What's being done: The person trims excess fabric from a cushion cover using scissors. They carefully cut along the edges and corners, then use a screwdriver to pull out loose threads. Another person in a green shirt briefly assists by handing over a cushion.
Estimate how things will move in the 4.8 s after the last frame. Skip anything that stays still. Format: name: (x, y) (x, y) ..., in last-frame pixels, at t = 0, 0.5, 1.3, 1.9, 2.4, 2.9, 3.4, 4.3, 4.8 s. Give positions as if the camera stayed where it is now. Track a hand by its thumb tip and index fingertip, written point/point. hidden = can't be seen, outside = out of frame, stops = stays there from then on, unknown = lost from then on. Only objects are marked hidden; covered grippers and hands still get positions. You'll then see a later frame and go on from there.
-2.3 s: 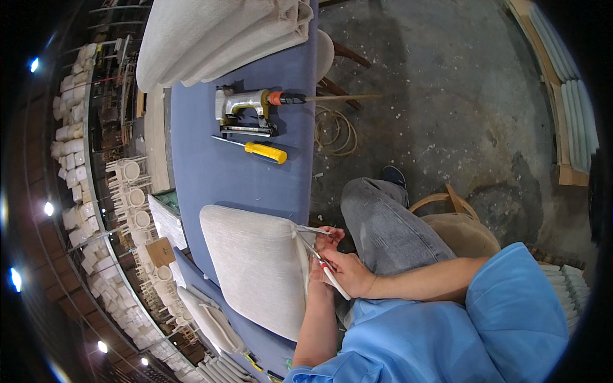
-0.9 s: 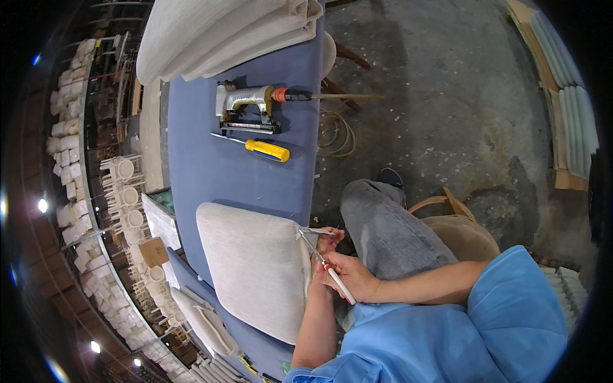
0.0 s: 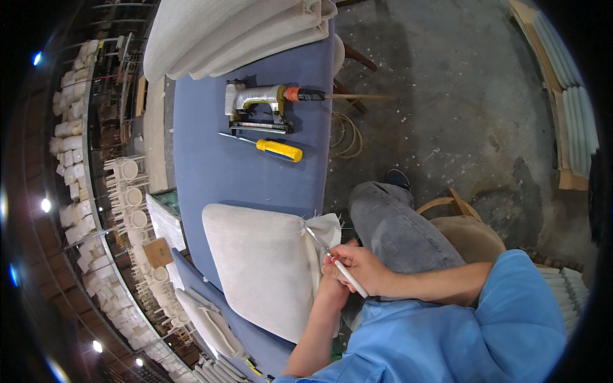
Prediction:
scissors with red and white handles: (334, 259) (332, 254) (326, 216) (368, 231) (379, 272) (377, 275) (383, 278) (312, 325) (362, 266)
cushion in beige fabric cover: (263, 268) (270, 268) (271, 273) (279, 275) (282, 279) (280, 285) (281, 290) (253, 326) (280, 283)
left hand: (354, 261)/(356, 255) (211, 259)/(218, 259) (259, 213)/(255, 208) (381, 285)/(385, 279) (342, 260)/(348, 238) (342, 260)/(342, 236) (335, 248)/(343, 238) (270, 284)/(264, 263) (339, 226)/(340, 215)
right hand: (322, 268)/(325, 266) (319, 264)/(324, 264) (312, 231)/(321, 222) (362, 248)/(356, 237) (375, 282)/(373, 288) (371, 280)/(375, 293) (376, 285)/(372, 292) (309, 337)/(303, 330) (355, 270)/(356, 276)

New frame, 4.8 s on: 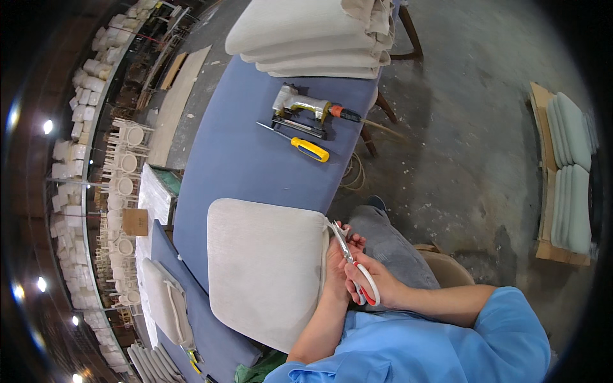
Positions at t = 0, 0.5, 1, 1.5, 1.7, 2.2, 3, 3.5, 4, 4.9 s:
right hand: (347, 263)/(344, 273) (344, 263)/(338, 272) (350, 263)/(348, 276) (341, 259)/(339, 272) (339, 257)/(335, 269) (337, 257)/(332, 266) (333, 269)/(334, 267) (333, 270)/(337, 268) (335, 269)/(341, 267) (337, 267)/(341, 265)

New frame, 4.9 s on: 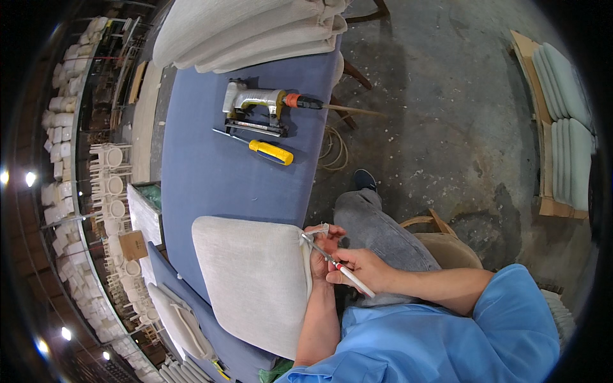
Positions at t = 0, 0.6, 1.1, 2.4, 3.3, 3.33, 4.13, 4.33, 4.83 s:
scissors with red and white handles: (337, 264) (336, 264) (335, 264) (338, 269) (340, 269) (341, 269) (347, 266) (347, 267) (348, 276)
left hand: (320, 236)/(322, 229) (322, 235)/(324, 232) (322, 234)/(327, 231) (325, 239)/(329, 234) (324, 240)/(329, 237) (325, 240)/(329, 237) (324, 244)/(326, 242) (325, 248)/(327, 244) (311, 252)/(317, 244)
right hand: (327, 276)/(331, 271) (327, 269)/(325, 274) (325, 270)/(326, 275) (332, 272)/(328, 282) (330, 275)/(333, 280) (330, 274)/(333, 280) (337, 282)/(343, 279) (342, 273)/(345, 282) (350, 270)/(345, 290)

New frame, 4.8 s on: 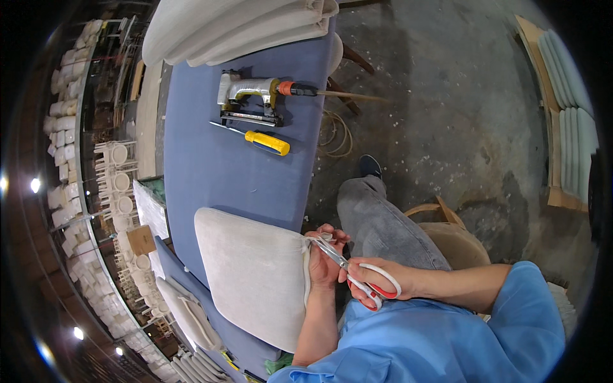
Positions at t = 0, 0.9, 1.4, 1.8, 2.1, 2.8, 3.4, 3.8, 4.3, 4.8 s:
scissors with red and white handles: (350, 268) (340, 269) (343, 268) (344, 267) (345, 267) (320, 212) (319, 261) (325, 281) (326, 311) (336, 292)
cushion in beige fabric cover: (253, 274) (252, 274) (253, 273) (254, 274) (254, 273) (260, 276) (250, 283) (254, 289) (248, 309) (243, 303)
left hand: (313, 243)/(319, 234) (320, 241)/(323, 236) (320, 240)/(324, 236) (322, 241)/(324, 237) (321, 241)/(325, 237) (328, 238)/(333, 228) (281, 305)/(284, 294) (286, 323)/(288, 323) (285, 313)/(294, 308) (298, 303)/(303, 298)
right hand: (351, 262)/(347, 283) (333, 272)/(332, 282) (335, 274)/(336, 282) (334, 274)/(340, 282) (337, 274)/(340, 282) (319, 232)/(314, 204) (320, 280)/(313, 262) (327, 296)/(322, 282) (326, 323)/(332, 307) (337, 305)/(341, 288)

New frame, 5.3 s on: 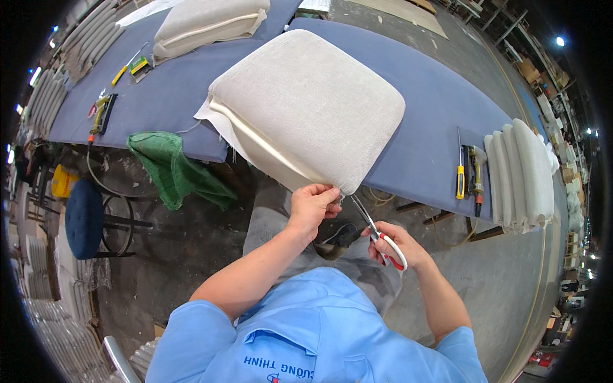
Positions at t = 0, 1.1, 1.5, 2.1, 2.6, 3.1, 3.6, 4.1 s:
right hand: (373, 242)/(365, 237) (374, 236)/(365, 235) (377, 240)/(367, 237) (378, 241)/(367, 239) (379, 245)/(369, 242) (369, 246)/(360, 240) (363, 240)/(357, 236) (358, 240)/(354, 238)

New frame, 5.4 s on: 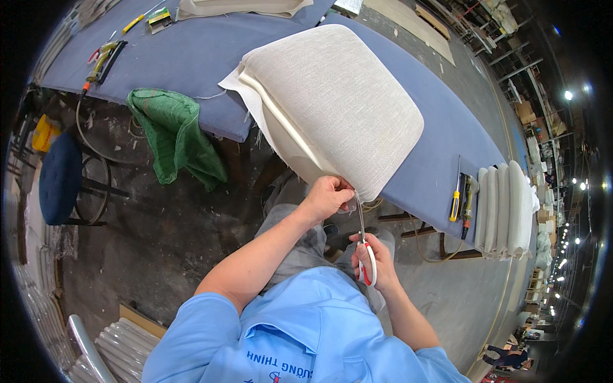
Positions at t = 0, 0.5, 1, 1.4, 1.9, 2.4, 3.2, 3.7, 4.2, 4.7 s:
scissors with red and white handles: (363, 241) (360, 239) (363, 238) (366, 239) (371, 245) (373, 239) (376, 234) (374, 226) (376, 262) (386, 256)
small white fabric scrap: hidden hidden hidden hidden hidden hidden hidden (347, 202) (161, 157) hidden
left hand: (354, 191)/(355, 192) (354, 192)/(355, 194) (355, 192)/(356, 193) (355, 193)/(355, 194) (353, 192)/(354, 194) (354, 192)/(354, 193) (350, 194)/(350, 195) (346, 200)/(347, 200) (162, 160)/(164, 161) (320, 196)/(322, 201)
right hand: (358, 243)/(352, 241) (354, 238)/(348, 236) (355, 239)/(351, 237) (357, 240)/(355, 238) (361, 248)/(360, 245) (367, 240)/(361, 242) (369, 237)/(366, 239) (367, 237)/(367, 233) (368, 271)/(365, 260) (380, 261)/(373, 252)

